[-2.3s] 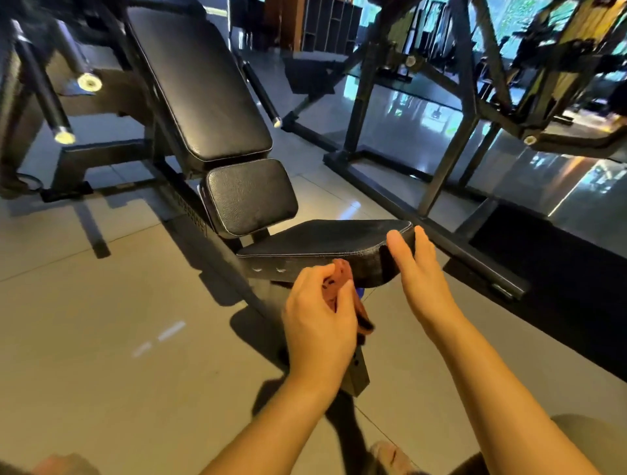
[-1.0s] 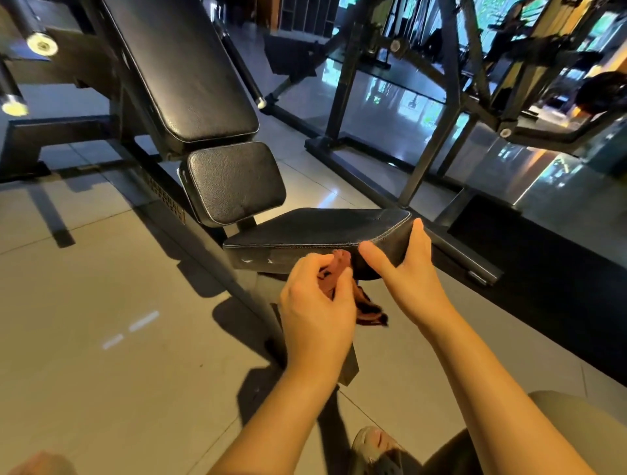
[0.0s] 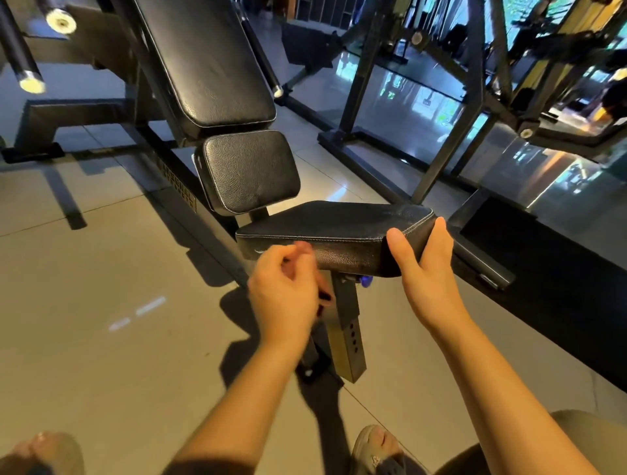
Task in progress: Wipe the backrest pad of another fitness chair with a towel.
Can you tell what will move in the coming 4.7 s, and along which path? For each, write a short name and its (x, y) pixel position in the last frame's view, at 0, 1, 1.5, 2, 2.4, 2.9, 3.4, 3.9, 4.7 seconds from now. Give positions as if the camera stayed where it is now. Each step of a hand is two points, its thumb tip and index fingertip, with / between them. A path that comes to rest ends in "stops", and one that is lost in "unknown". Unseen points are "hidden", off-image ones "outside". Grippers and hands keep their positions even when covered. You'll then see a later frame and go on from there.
reddish-brown towel: (308, 274) (336, 276) (338, 272) (311, 271) (297, 273) (298, 279) (285, 275) (293, 275) (247, 266)
left hand: (303, 255)/(304, 252) (340, 262)/(340, 258) (339, 258)/(340, 253) (309, 254)/(309, 247) (294, 260)/(295, 251) (291, 261)/(294, 256) (277, 258)/(280, 254) (289, 254)/(290, 251) (240, 257)/(241, 252)
right hand: (391, 233)/(407, 225) (390, 230)/(406, 227) (388, 230)/(411, 219) (393, 232)/(412, 221) (394, 228)/(409, 225) (397, 227)/(412, 224) (396, 228)/(413, 224) (395, 228)/(422, 217) (392, 228)/(415, 221)

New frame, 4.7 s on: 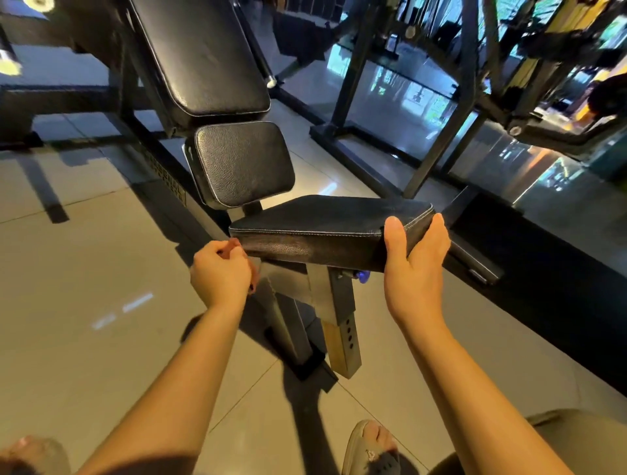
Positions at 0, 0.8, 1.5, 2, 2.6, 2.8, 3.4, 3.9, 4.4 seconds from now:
reddish-brown towel: (240, 260) (332, 267) (278, 263) (300, 262) (324, 258) (342, 260) (299, 248) (240, 246) (234, 243)
left hand: (233, 250)/(234, 246) (335, 256)/(337, 247) (276, 246)/(280, 247) (294, 237)/(296, 233) (329, 252)/(334, 248) (347, 256)/(348, 247) (307, 241)/(310, 241) (224, 228)/(210, 223) (240, 237)/(223, 229)
right hand: (392, 221)/(414, 213) (393, 221)/(412, 216) (399, 222)/(417, 211) (391, 230)/(422, 209) (401, 226)/(424, 210) stops

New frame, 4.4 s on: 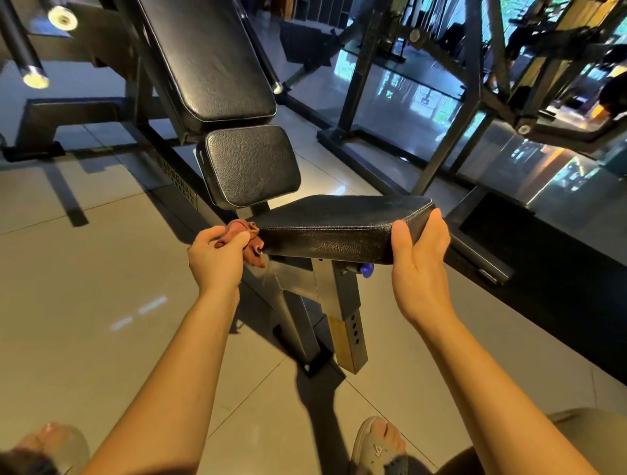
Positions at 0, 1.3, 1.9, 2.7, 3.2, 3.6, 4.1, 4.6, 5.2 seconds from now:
reddish-brown towel: (243, 241) (387, 292) (346, 283) (297, 329) (250, 282) (336, 264) (374, 264) (357, 260) (340, 210)
left hand: (249, 235)/(233, 228) (395, 293)/(394, 265) (353, 300)/(342, 254) (270, 305)/(261, 306) (251, 264)/(259, 267) (336, 249)/(356, 254) (377, 247)/(390, 247) (362, 240)/(366, 230) (357, 176)/(372, 176)
right hand: (398, 223)/(425, 206) (407, 222)/(414, 217) (359, 277)/(356, 289) (329, 299)/(323, 306) (383, 258)/(377, 264) (417, 250)/(418, 241) (431, 240)/(428, 224) (427, 235)/(435, 214) (431, 239)/(430, 219)

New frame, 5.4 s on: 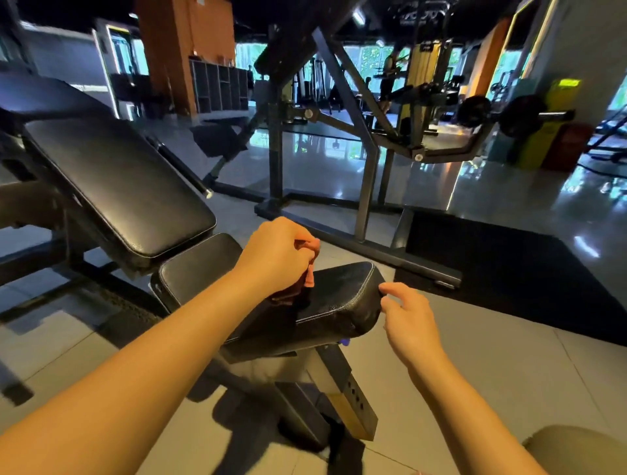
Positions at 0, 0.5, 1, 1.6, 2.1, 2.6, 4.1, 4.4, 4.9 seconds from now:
reddish-brown towel: (303, 269) (352, 272) (361, 268) (360, 276) (367, 260) (372, 266) (361, 248) (384, 261) (325, 340)
left hand: (308, 242)/(317, 242) (353, 282)/(366, 279) (360, 275)/(373, 274) (357, 288)/(372, 288) (370, 263)/(379, 262) (375, 276)/(383, 277) (361, 239)/(372, 243) (381, 255)/(394, 258) (327, 300)/(339, 300)
right hand: (389, 295)/(379, 280) (385, 295)/(378, 283) (394, 294)/(377, 285) (393, 291)/(376, 284) (395, 293)/(376, 282) (395, 294)/(375, 285) (376, 305)/(380, 280) (378, 303)/(382, 278) (379, 290)/(367, 286)

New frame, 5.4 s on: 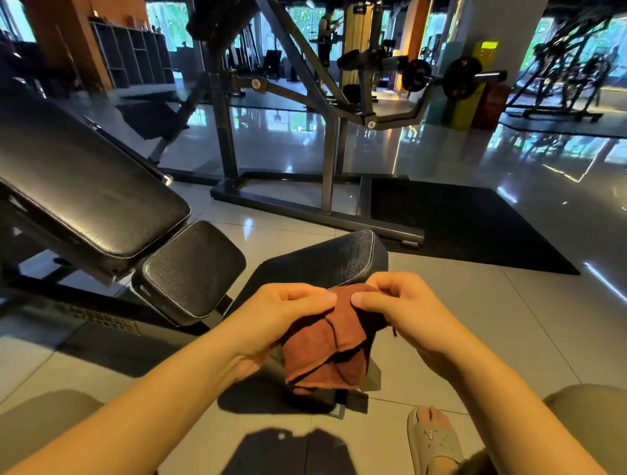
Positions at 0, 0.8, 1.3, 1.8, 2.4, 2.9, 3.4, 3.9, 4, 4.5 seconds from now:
reddish-brown towel: (330, 338) (280, 359) (266, 385) (234, 352) (248, 334) (255, 373) (271, 385) (295, 355) (288, 349) (305, 300)
left hand: (334, 298)/(339, 302) (264, 338)/(278, 334) (231, 342)/(225, 366) (216, 291)/(224, 301) (205, 313)/(196, 286) (231, 357)/(227, 351) (263, 347)/(251, 342) (283, 356)/(291, 337) (283, 339)/(282, 306) (305, 289)/(308, 281)
right hand: (352, 293)/(357, 310) (278, 351)/(276, 347) (300, 330)/(298, 337) (283, 324)/(277, 328) (295, 301)/(275, 287) (279, 352)/(285, 350) (278, 351)/(294, 372) (303, 331)/(294, 340) (307, 325)/(294, 325) (317, 302)/(325, 298)

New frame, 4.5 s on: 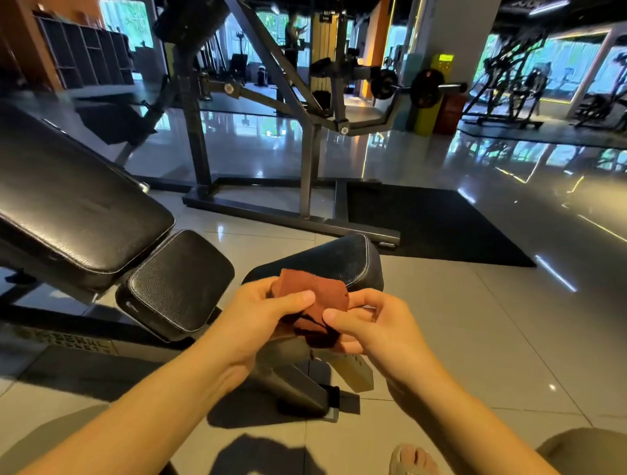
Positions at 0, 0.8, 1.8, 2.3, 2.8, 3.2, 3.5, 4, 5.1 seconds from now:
reddish-brown towel: (313, 304) (352, 228) (348, 242) (358, 258) (365, 316) (326, 301) (293, 304) (191, 319) (138, 338)
left hand: (313, 293)/(313, 285) (362, 225)/(353, 225) (350, 242)/(349, 244) (359, 257)/(359, 260) (367, 309)/(370, 316) (330, 288)/(336, 282) (279, 293)/(280, 281) (185, 331)/(184, 332) (104, 299)/(122, 271)
right hand: (327, 305)/(332, 301) (380, 280)/(380, 270) (374, 285)/(381, 270) (379, 290)/(380, 274) (387, 295)/(382, 277) (360, 275)/(356, 280) (297, 301)/(299, 296) (190, 303)/(203, 287) (149, 327)/(155, 326)

